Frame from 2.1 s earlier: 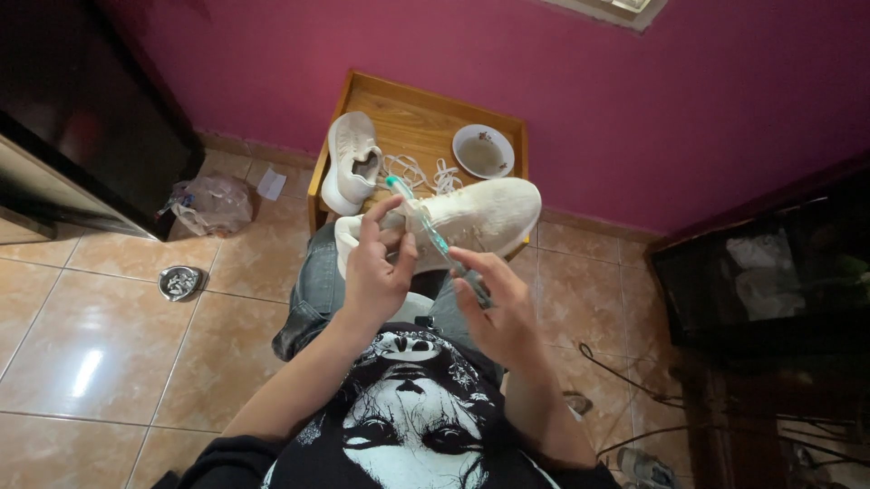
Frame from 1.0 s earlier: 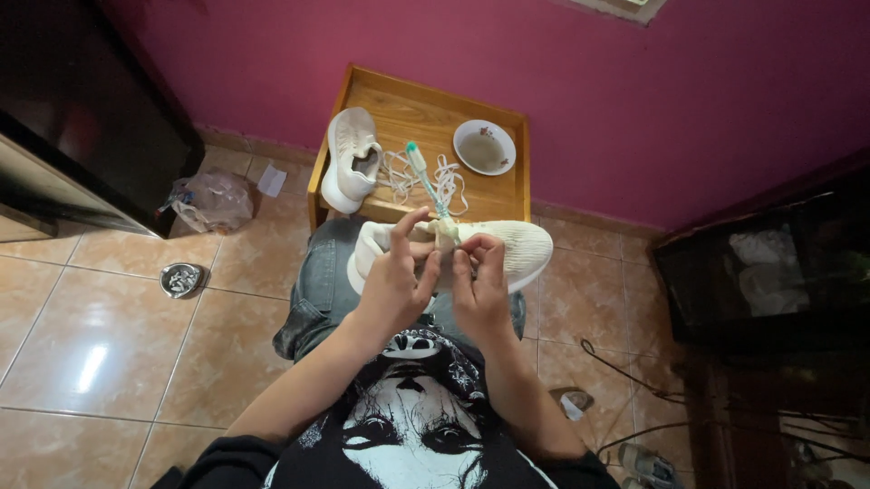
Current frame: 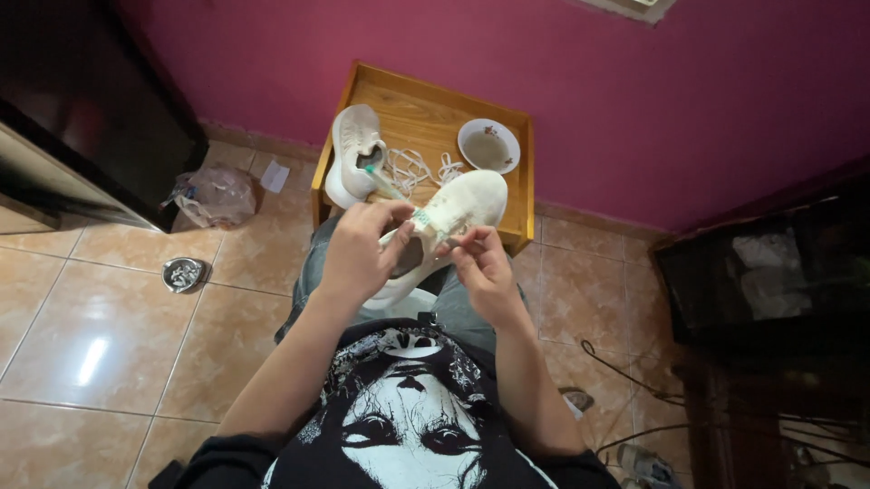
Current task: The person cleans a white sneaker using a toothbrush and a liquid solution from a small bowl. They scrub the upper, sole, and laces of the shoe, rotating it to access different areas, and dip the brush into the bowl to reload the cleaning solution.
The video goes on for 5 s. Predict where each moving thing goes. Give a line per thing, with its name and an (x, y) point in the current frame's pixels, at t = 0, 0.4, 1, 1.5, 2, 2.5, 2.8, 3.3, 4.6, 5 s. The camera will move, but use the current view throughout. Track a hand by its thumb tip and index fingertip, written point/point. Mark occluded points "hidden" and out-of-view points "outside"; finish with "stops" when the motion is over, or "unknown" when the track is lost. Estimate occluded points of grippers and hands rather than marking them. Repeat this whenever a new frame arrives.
white knit sneaker: (435, 234) (429, 230) (422, 237) (439, 250) (443, 247) (457, 234) (465, 238) (466, 225) (432, 190) (429, 190)
green toothbrush: (412, 209) (402, 210) (403, 212) (420, 225) (407, 228) (450, 227) (478, 257) (430, 236) (525, 188) (479, 203)
left hand: (414, 227)/(413, 211) (418, 224)/(419, 224) (407, 210)/(414, 206) (417, 218)/(421, 215) (399, 216)/(405, 216) (436, 237)/(445, 249) (462, 271)/(464, 269) (434, 230)/(439, 228) (400, 229)/(406, 211) (399, 230)/(408, 217)
right hand: (457, 250)/(463, 242) (449, 250)/(455, 238) (475, 234)/(474, 227) (438, 254)/(439, 239) (438, 266)/(448, 255) (467, 237)/(470, 237) (476, 236)/(476, 233) (443, 253)/(446, 242) (527, 222)/(532, 193) (490, 234)/(484, 207)

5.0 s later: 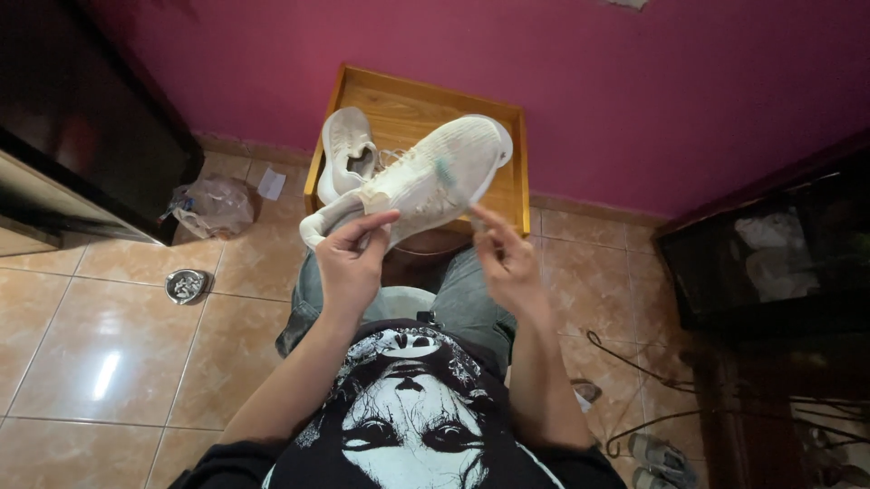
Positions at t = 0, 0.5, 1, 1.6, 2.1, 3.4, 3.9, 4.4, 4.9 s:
green toothbrush: (466, 201) (468, 199) (461, 208) (461, 209) (487, 195) (430, 225) (465, 222) (477, 207) (420, 260)
left hand: (387, 232)/(395, 218) (387, 230)/(396, 219) (382, 223)/(371, 210) (383, 225)/(374, 210) (389, 227)/(387, 210) (377, 222)/(377, 197) (371, 219)/(370, 196) (357, 215)/(361, 194) (358, 217)/(363, 191)
right hand: (478, 232)/(471, 205) (481, 234)/(476, 204) (472, 240)/(462, 210) (478, 236)/(466, 210) (503, 229)/(496, 201) (459, 254)/(439, 230) (497, 244)/(482, 225) (498, 239)/(491, 213) (441, 272)/(433, 256)

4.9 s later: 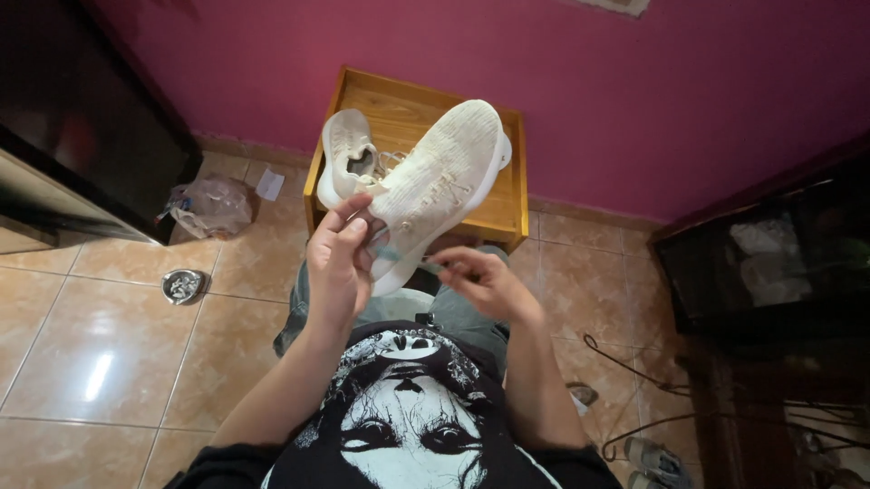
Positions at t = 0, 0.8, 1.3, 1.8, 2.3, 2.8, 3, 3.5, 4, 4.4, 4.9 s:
white knit sneaker: (426, 190) (421, 188) (427, 190) (430, 180) (438, 187) (464, 230) (469, 237) (463, 201) (414, 219) (308, 193) (276, 184)
green toothbrush: (421, 264) (458, 231) (483, 228) (500, 205) (521, 192) (565, 201) (573, 197) (547, 231) (537, 217) (489, 212) (444, 192)
left hand: (362, 219)/(367, 193) (361, 221)/(365, 195) (360, 221)/(364, 195) (366, 223)/(358, 196) (375, 228)/(364, 199) (410, 251)/(403, 212) (413, 253)/(406, 210) (382, 229)/(345, 220) (426, 257)/(410, 239) (324, 216)/(306, 202) (305, 210)/(288, 191)
right hand: (443, 276)/(435, 259) (479, 247)/(475, 255) (499, 246)/(494, 259) (509, 227)/(496, 235) (497, 224)/(491, 231) (515, 264)/(521, 272) (532, 250)/(518, 240) (534, 225)/(508, 203) (487, 246)/(444, 218) (487, 221)/(467, 245) (450, 186)/(455, 201)

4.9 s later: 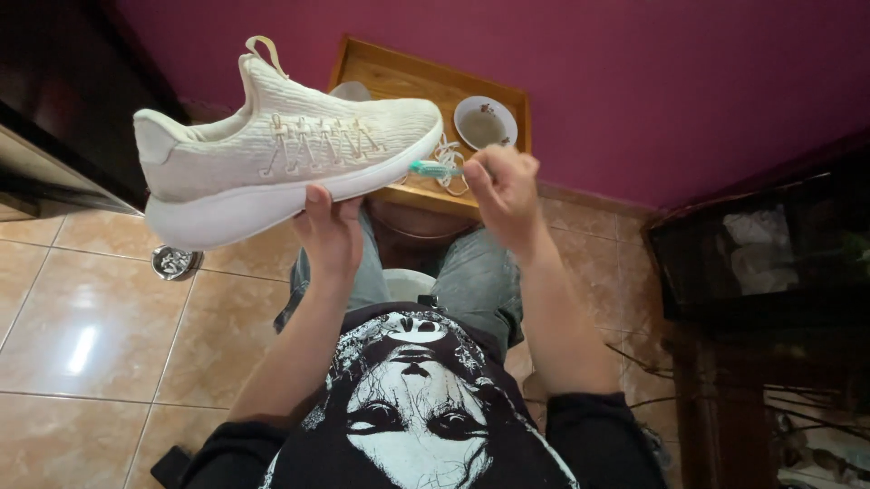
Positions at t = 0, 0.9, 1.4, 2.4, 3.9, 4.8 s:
white knit sneaker: (279, 156) (283, 168) (267, 161) (227, 154) (222, 144) (226, 152)
green toothbrush: (455, 170) (465, 165) (541, 161) (497, 148) (514, 141) (514, 140)
left hand: (310, 185)/(290, 164) (320, 208)/(299, 173) (291, 200)/(276, 171) (260, 183)/(221, 148) (235, 179)/(211, 140) (241, 183)/(208, 150)
right hand: (463, 164)/(466, 180) (465, 161)/(495, 159) (535, 178)/(529, 175) (501, 172)/(500, 156) (523, 150)/(520, 145) (524, 158)/(521, 146)

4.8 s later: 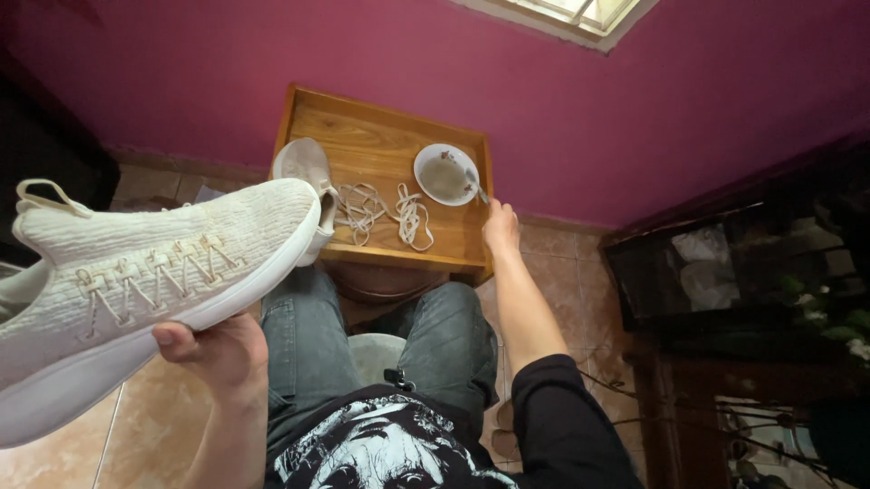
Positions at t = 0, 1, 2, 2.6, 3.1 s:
white knit sneaker: (143, 289) (174, 294) (169, 296) (176, 298) (179, 294)
left hand: (161, 348)/(123, 274) (192, 326)/(189, 265) (194, 333)/(188, 269) (200, 338)/(192, 268) (198, 336)/(197, 263)

